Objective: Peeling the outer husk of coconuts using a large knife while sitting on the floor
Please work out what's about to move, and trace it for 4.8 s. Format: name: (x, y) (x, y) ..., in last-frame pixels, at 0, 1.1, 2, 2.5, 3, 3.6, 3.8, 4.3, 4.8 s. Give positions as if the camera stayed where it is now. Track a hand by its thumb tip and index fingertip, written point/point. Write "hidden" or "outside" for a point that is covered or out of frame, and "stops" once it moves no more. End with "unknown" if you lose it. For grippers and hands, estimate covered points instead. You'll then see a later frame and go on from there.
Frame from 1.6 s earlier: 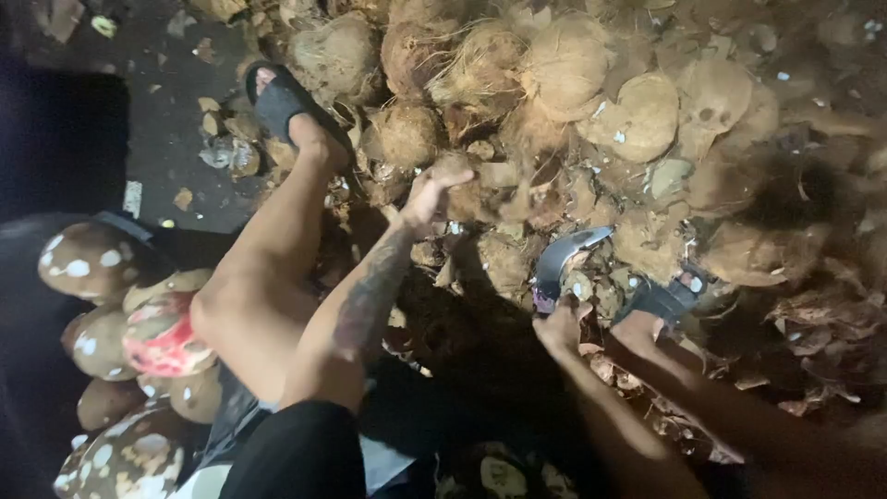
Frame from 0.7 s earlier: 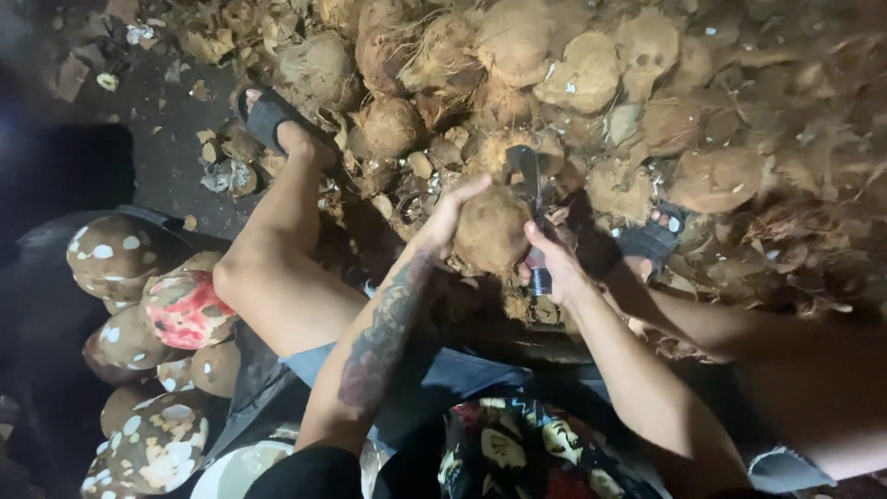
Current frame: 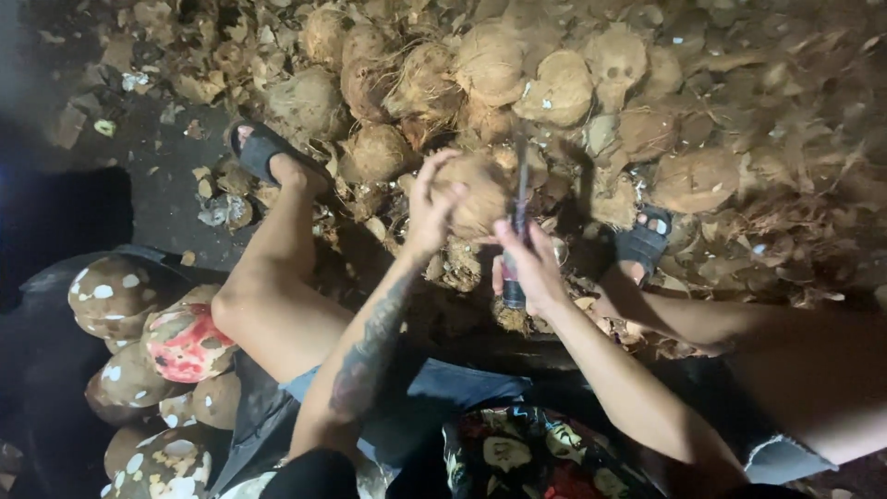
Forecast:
brown coconut: (471, 197) (462, 223) (462, 220) (449, 198) (464, 230) (490, 260) (494, 257) (496, 258) (491, 229)
large curved knife: (518, 208) (599, 268) (493, 260) (514, 275) (510, 231) (525, 288) stops
left hand: (483, 195)/(467, 152) (427, 192)/(448, 192) (415, 196)/(434, 193) (410, 206)/(430, 199) (416, 209)/(440, 208) (477, 216)/(500, 235) (478, 213)/(502, 240) (492, 258)/(510, 242) (477, 194)/(498, 206)
right hand: (515, 216)/(504, 224) (513, 304)/(524, 317) (502, 298)/(510, 316) (517, 286)/(519, 301) (529, 272)/(538, 252) (465, 229)/(483, 253) (537, 184)/(519, 235) (630, 126)/(594, 206) (492, 239)/(520, 196)

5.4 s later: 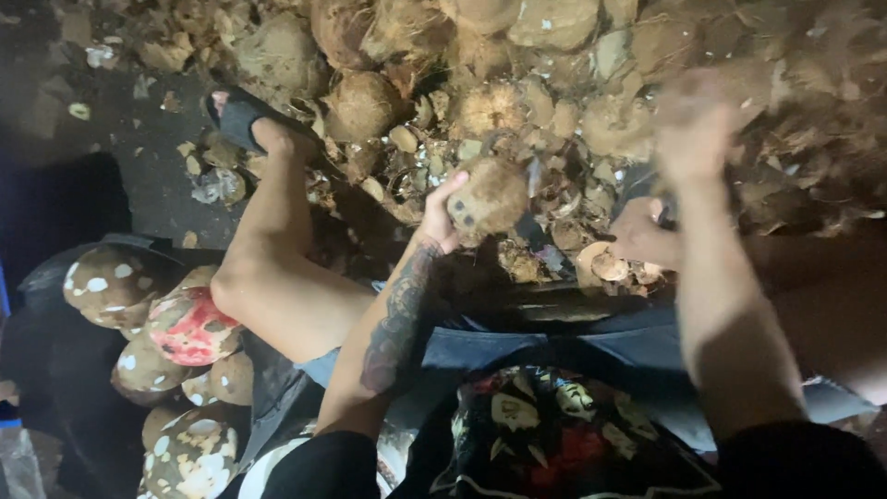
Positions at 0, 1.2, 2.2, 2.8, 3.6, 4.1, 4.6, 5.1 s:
brown coconut: (488, 197) (492, 203) (504, 205) (450, 192) (493, 218) (501, 215) (462, 187) (378, 198)
left hand: (471, 175)/(488, 164) (479, 160)/(493, 174) (488, 162)/(500, 162) (410, 140)/(458, 140) (486, 172)/(472, 185) (490, 177)/(483, 184) (440, 171)/(474, 166) (364, 145)/(406, 147)
right hand: (709, 83)/(706, 78) (499, 201)/(487, 191) (609, 107)/(612, 109) (606, 92)/(633, 93) (528, 166)/(531, 155) (514, 190)/(511, 173) outside (787, 33)/(850, 18)

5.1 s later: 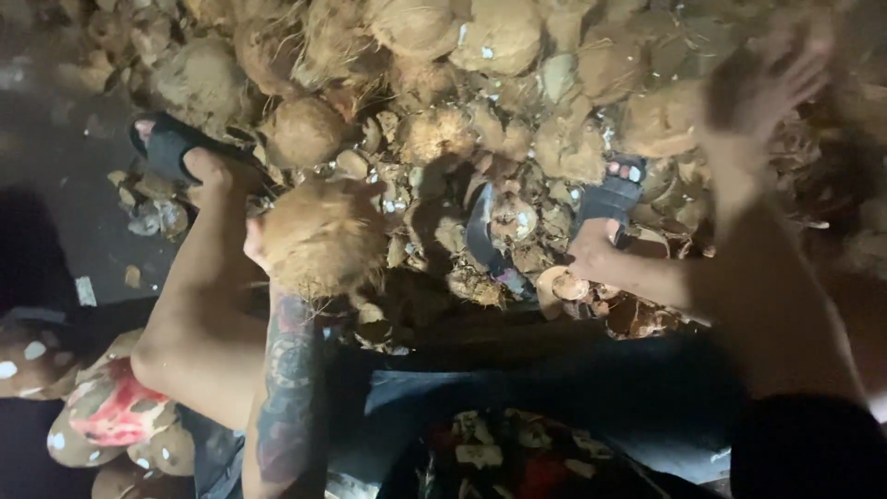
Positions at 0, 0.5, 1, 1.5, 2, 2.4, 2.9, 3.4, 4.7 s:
brown coconut: (323, 238) (377, 202) (395, 205) (399, 202) (401, 206) (406, 203) (402, 215) (413, 214) (420, 210)
large curved knife: (484, 238) (485, 228) (485, 233) (528, 326) (571, 359) (472, 281) (493, 265) (454, 281) (515, 286)
left hand: (299, 187)/(350, 179) (316, 181)/(370, 163) (345, 188)/(379, 172) (359, 182)/(394, 175) (359, 181)/(397, 176) (368, 184)/(393, 176) (352, 187)/(401, 174) (382, 183)/(407, 179) (386, 185)/(410, 180)
right hand: (730, 45)/(791, 28) (508, 270)/(527, 271) (503, 252)/(515, 241) (483, 334)/(489, 324) (485, 334)/(492, 337) (480, 338)/(484, 343) (498, 296)/(504, 302) (476, 313)/(486, 340) (499, 306)/(499, 308)

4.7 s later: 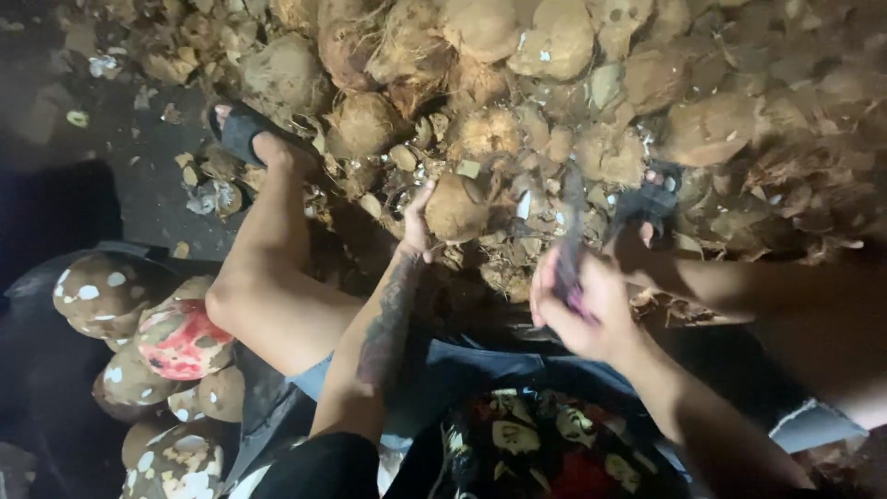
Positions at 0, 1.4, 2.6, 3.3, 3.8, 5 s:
brown coconut: (456, 208) (439, 199) (438, 201) (435, 202) (418, 207) (434, 204)
large curved knife: (570, 243) (497, 230) (521, 276) (533, 244) (504, 234) (650, 334)
left hand: (429, 179)/(449, 181) (407, 174)/(427, 174) (401, 170)/(426, 169) (400, 181)/(426, 177) (381, 168)/(417, 169) (411, 176)/(432, 176)
right hand: (534, 290)/(536, 290) (519, 302)/(529, 306) (526, 302)/(532, 301) (526, 286)/(527, 290) (519, 290)/(528, 298) (529, 285)/(530, 285)

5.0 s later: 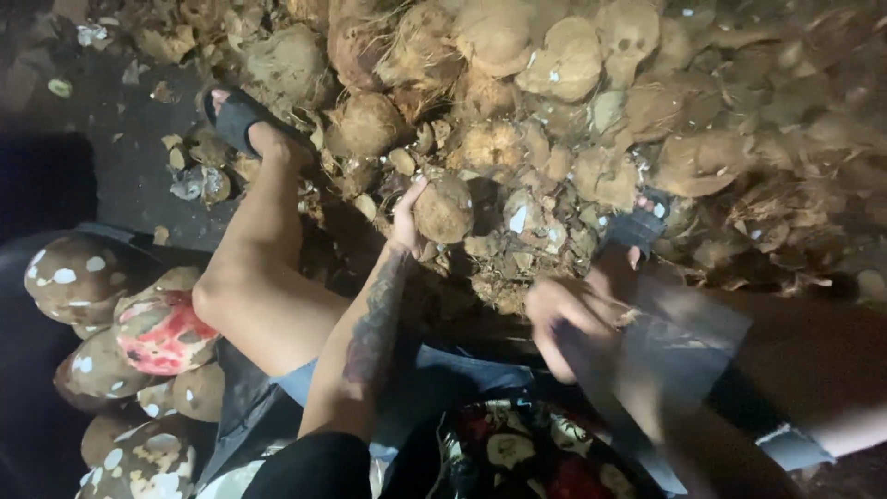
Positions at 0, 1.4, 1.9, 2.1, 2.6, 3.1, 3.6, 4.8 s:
large curved knife: (651, 353) (530, 253) (551, 268) (605, 236) (482, 254) (526, 250) (726, 365) (701, 353)
left hand: (423, 179)/(443, 180) (437, 200)/(452, 168) (416, 181)/(437, 180) (429, 179)/(446, 183) (424, 179)/(445, 178) (414, 173)/(435, 170) stops
right hand: (533, 296)/(534, 296) (517, 310)/(520, 329) (553, 303)/(555, 320) (543, 311)/(547, 319) (493, 330)/(504, 341) (506, 308)/(505, 311) (525, 280)/(527, 291) (529, 311)/(532, 318)

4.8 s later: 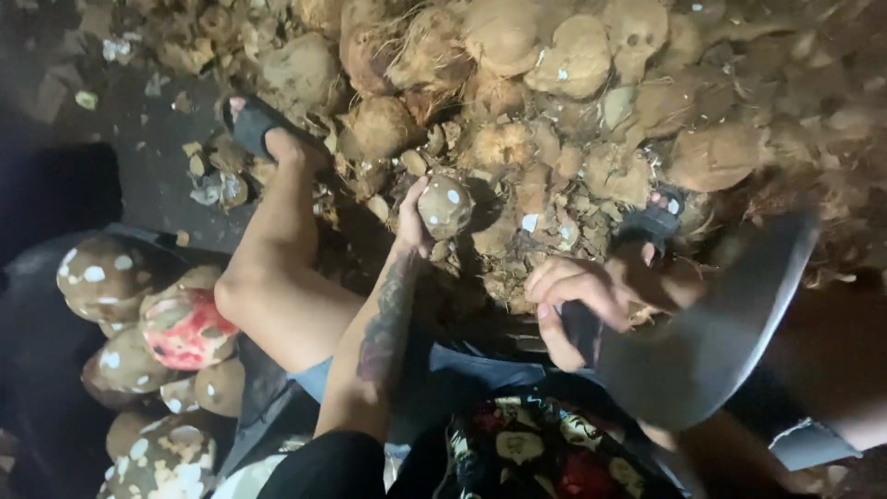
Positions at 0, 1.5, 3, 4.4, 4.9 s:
brown coconut: (443, 205) (444, 198) (458, 213) (463, 216) (456, 205)
large curved knife: (707, 340) (553, 225) (701, 269) (530, 280) (503, 256)
left hand: (420, 170)/(440, 179) (419, 178)/(443, 175) (442, 178)/(457, 182) (445, 181)/(458, 180) (435, 177)/(455, 178)
right hand: (534, 300)/(537, 307) (540, 279)/(555, 309) (556, 296)/(641, 199) (513, 299)/(525, 337) (520, 309)/(517, 285)

